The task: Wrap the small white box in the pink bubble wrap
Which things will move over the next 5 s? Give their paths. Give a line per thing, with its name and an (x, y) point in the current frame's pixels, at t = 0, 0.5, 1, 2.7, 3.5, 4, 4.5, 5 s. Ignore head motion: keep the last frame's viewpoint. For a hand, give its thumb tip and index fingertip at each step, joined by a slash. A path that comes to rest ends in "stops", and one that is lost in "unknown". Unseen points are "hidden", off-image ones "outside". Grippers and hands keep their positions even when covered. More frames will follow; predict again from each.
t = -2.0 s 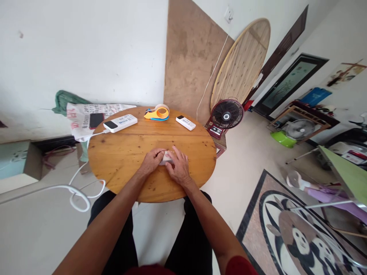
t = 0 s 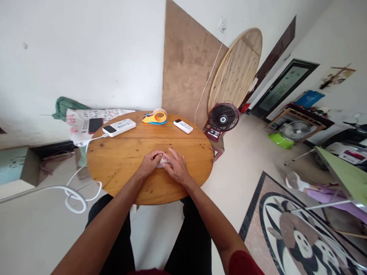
left hand: (164, 154)/(166, 155) (164, 155)/(166, 155) (160, 150)/(161, 148) (163, 157)/(160, 152) (168, 160)/(163, 147) (168, 158)/(163, 149) (166, 154)/(162, 151) (162, 157)/(162, 152)
right hand: (165, 164)/(164, 154) (171, 160)/(171, 150) (171, 160)/(172, 150) (168, 145)/(167, 143) (168, 149)/(168, 143) (167, 149)/(165, 145) (169, 151)/(162, 147) (166, 160)/(161, 148)

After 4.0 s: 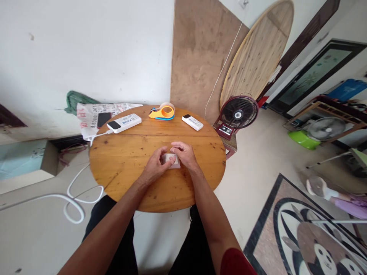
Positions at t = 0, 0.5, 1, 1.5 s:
small white box in pink bubble wrap: (171, 160) (167, 155) stops
right hand: (172, 149)/(170, 145) (174, 151)/(167, 147) (171, 162)/(165, 149) (176, 155)/(176, 143)

